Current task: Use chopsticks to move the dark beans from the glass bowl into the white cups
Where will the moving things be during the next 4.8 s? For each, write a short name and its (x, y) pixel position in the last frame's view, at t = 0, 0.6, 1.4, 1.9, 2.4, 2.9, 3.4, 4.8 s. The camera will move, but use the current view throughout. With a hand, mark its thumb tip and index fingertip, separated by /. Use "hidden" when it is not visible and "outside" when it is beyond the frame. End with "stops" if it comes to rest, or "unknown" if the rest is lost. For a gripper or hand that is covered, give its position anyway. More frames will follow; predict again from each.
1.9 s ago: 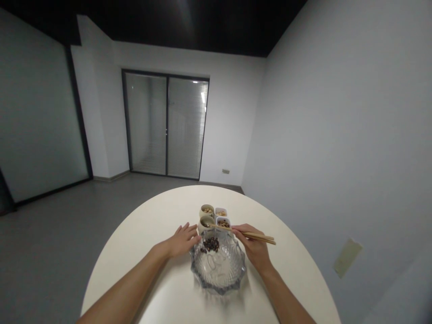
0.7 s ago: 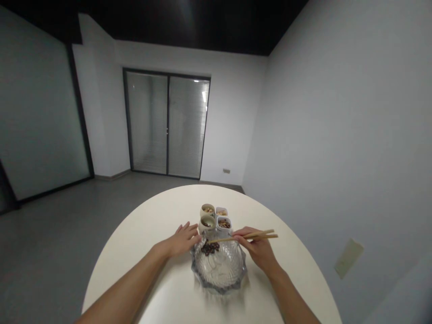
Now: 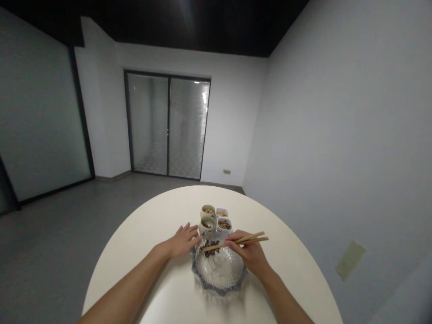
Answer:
pair of wooden chopsticks: (236, 243) (236, 241) (236, 241) (246, 234) (247, 234) (239, 238) (238, 240) (245, 235)
right hand: (227, 241)/(226, 241) (228, 239)/(228, 239) (229, 240)/(228, 239) (237, 230)/(235, 228) (237, 230)/(236, 229) (232, 235)/(231, 236) (230, 238)/(229, 238) (236, 231)/(234, 231)

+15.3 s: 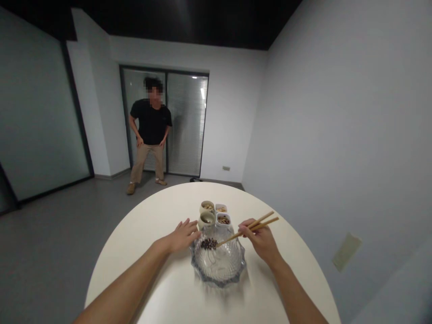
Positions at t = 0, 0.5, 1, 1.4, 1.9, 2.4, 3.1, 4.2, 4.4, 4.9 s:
right hand: (240, 226)/(239, 229) (237, 228)/(235, 228) (233, 231)/(232, 232) (237, 228)/(235, 229) (235, 230)/(234, 230) (233, 231)/(232, 230) (239, 226)/(237, 225) (240, 225)/(239, 227) (237, 228)/(235, 229) (233, 232)/(231, 232)

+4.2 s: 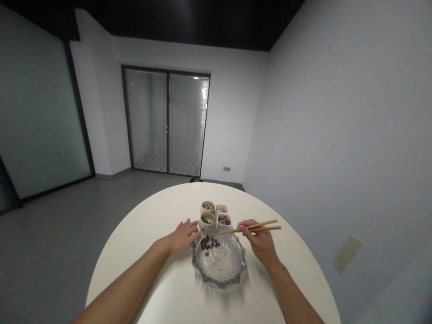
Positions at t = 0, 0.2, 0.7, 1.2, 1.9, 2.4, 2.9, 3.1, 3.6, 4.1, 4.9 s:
pair of wooden chopsticks: (247, 229) (245, 231) (241, 233) (249, 230) (246, 230) (242, 231) (241, 233) (241, 233) (250, 230) (246, 230) (238, 237)
right hand: (240, 225)/(239, 227) (236, 228)/(235, 229) (232, 232)/(231, 233) (239, 226)/(237, 225) (237, 227)/(234, 226) (234, 228)/(233, 230) (232, 231)/(231, 232) (231, 231)/(231, 232) (240, 225)/(239, 225) (236, 227)/(234, 226) (232, 234)/(233, 236)

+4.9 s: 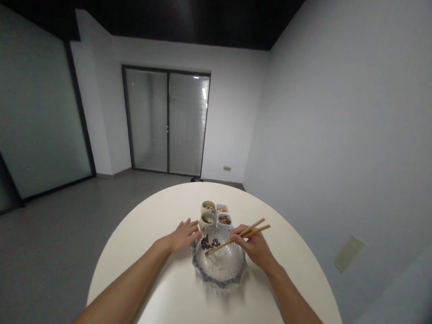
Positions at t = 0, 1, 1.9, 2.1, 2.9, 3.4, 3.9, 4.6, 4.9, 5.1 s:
pair of wooden chopsticks: (238, 238) (239, 238) (244, 230) (239, 236) (236, 237) (238, 236) (238, 236) (243, 232) (247, 228) (245, 228)
right hand: (231, 235)/(232, 237) (231, 235)/(231, 236) (237, 227)/(235, 226) (232, 232)/(230, 232) (229, 234)/(228, 233) (231, 233)/(229, 231) (231, 233)/(229, 232) (235, 229)/(233, 228) (238, 224)/(235, 223) (236, 225)/(234, 224)

